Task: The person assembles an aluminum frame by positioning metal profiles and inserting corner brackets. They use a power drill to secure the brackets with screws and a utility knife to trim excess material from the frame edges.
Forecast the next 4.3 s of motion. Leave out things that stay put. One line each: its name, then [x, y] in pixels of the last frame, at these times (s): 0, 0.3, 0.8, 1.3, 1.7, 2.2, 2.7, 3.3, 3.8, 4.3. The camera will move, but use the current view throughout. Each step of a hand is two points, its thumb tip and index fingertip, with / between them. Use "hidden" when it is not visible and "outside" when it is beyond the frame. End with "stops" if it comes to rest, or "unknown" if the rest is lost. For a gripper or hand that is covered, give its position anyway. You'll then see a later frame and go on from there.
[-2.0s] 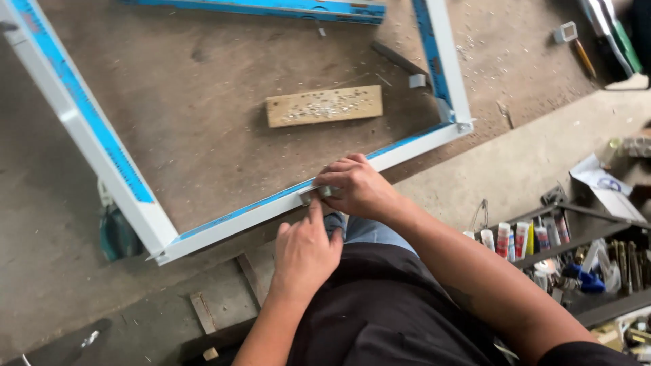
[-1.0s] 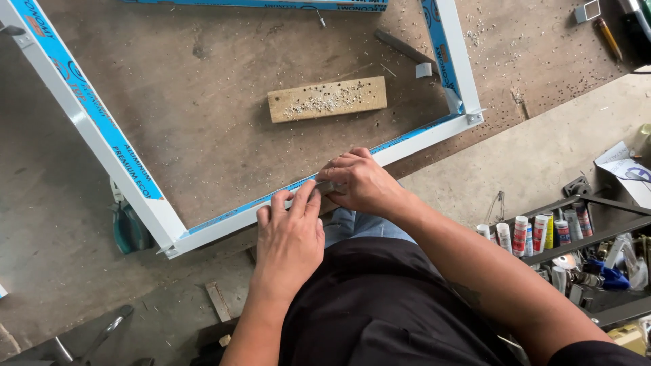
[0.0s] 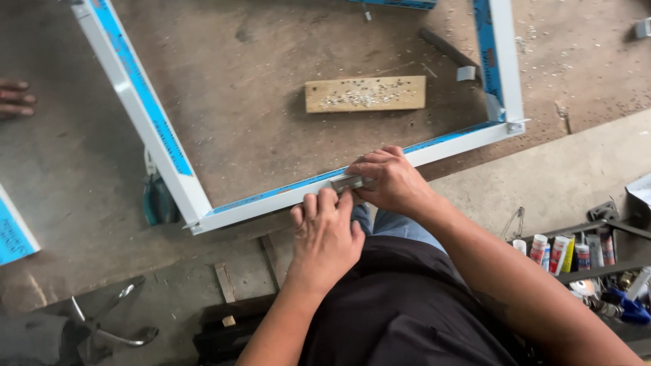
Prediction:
left hand: [358, 227]/[348, 191] [357, 223]/[348, 189] [355, 223]/[348, 195] [353, 225]/[347, 192] [355, 226]/[350, 190] [361, 228]/[349, 190] [373, 223]/[352, 184] stops

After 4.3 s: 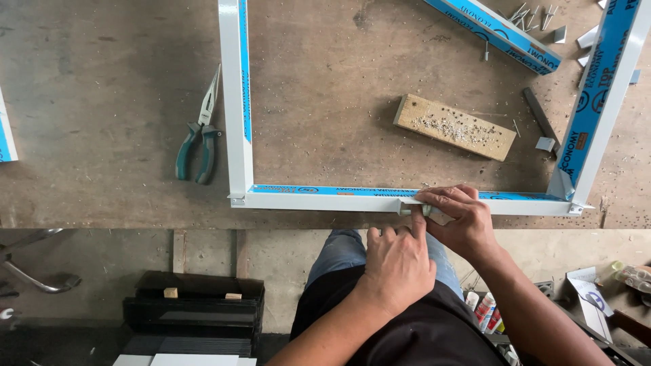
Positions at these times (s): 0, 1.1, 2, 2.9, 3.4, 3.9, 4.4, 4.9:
small aluminum angle bracket: [437, 215] [437, 214] [426, 212] [421, 209] [430, 206] [427, 205] [426, 205] [457, 209]
left hand: [426, 255]/[415, 209] [427, 253]/[414, 210] [414, 248]/[411, 215] [411, 241]/[408, 211] [412, 241]/[409, 213] [411, 240]/[409, 212] stops
right hand: [414, 212]/[417, 200] [413, 212]/[417, 200] [414, 215]/[414, 196] [411, 217]/[416, 201] [420, 225]/[423, 189] [415, 224]/[417, 189] [417, 224]/[419, 188] [446, 226]/[450, 195]

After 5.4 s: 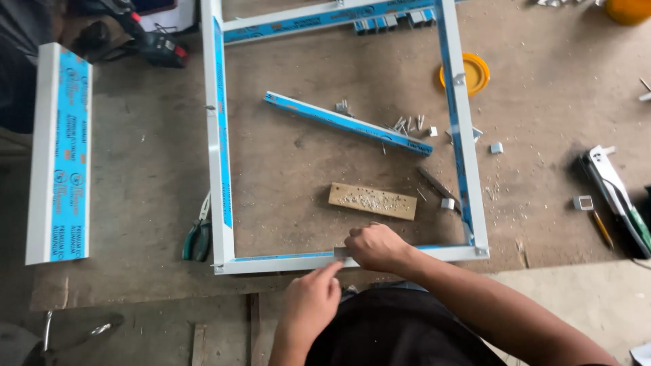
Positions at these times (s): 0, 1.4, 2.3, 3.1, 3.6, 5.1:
short rectangular aluminum tube offcut: [342, 253] [315, 210] hidden hidden [325, 205] [325, 205]
small aluminum angle bracket: [351, 261] [327, 211] [358, 193] [353, 179] [261, 253] [351, 206]
left hand: [334, 279]/[342, 261] [314, 211]/[325, 210] [352, 202]/[353, 187] [350, 182]/[348, 173] [256, 257]/[258, 256] [345, 203]/[340, 214]
right hand: [357, 247]/[359, 250] [313, 202]/[314, 202] [411, 182]/[416, 165] [625, 168]/outside [397, 220]/[390, 193] [405, 207]/[398, 209]

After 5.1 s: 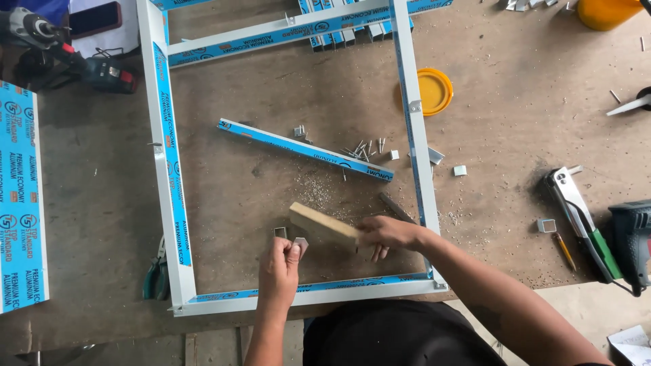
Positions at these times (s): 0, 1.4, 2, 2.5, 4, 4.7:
wooden block: [328, 226] [342, 244] stops
dark teal corded power drill: [634, 232] [643, 217] outside [434, 358] [362, 314] [357, 297]
small aluminum angle bracket: [300, 246] [332, 244] [350, 242] [338, 244] stops
left hand: [293, 245]/[290, 255] [325, 242]/[323, 238] [343, 239]/[337, 241] [326, 240]/[328, 240] stops
right hand: [358, 241]/[354, 241] [597, 229]/[636, 231] outside outside/[447, 339] [338, 347]/[368, 295] [355, 333]/[358, 272]

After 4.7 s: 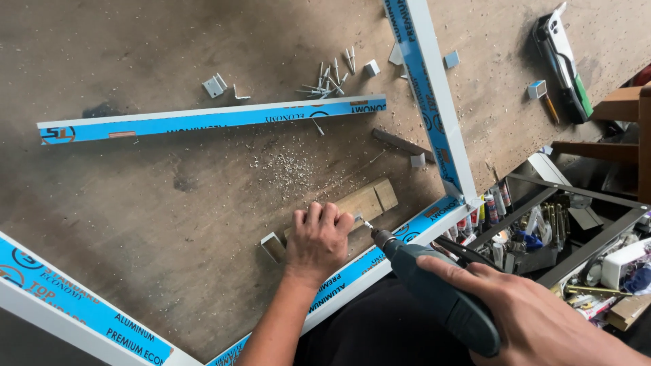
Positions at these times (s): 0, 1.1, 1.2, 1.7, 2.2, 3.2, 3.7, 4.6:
dark teal corded power drill: [439, 290] [443, 290] [442, 291] [435, 295] [438, 283] [429, 281] [428, 286] [423, 281]
right hand: [473, 340]/[419, 256] [472, 343]/[428, 253] [471, 342]/[428, 254] [447, 358]/[414, 256] [475, 336]/[408, 249] [470, 334]/[400, 243] [468, 337]/[401, 250] [464, 330]/[395, 254]

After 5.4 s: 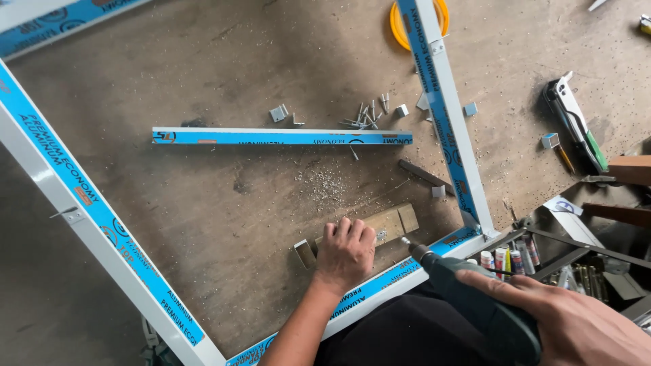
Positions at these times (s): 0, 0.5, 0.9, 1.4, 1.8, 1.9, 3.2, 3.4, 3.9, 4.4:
dark teal corded power drill: [480, 305] [518, 331] [511, 339] [479, 316] [460, 304] [456, 299] [451, 302] [445, 301] [444, 301] [440, 298]
left hand: [369, 235]/[365, 239] [345, 231]/[379, 231] [362, 238]/[357, 248] [355, 246]/[366, 241] [353, 245]/[363, 239] [352, 243]/[363, 239] [348, 243]/[359, 242] [349, 243]/[357, 243] [347, 247]/[360, 243] [344, 247]/[356, 244]
right hand: outside/[455, 266] outside/[500, 293] outside/[493, 304] outside/[459, 279] [457, 359]/[440, 270] [457, 356]/[439, 269] [453, 353]/[440, 270] [445, 358]/[432, 271] [439, 360]/[425, 271] [440, 343]/[431, 273]

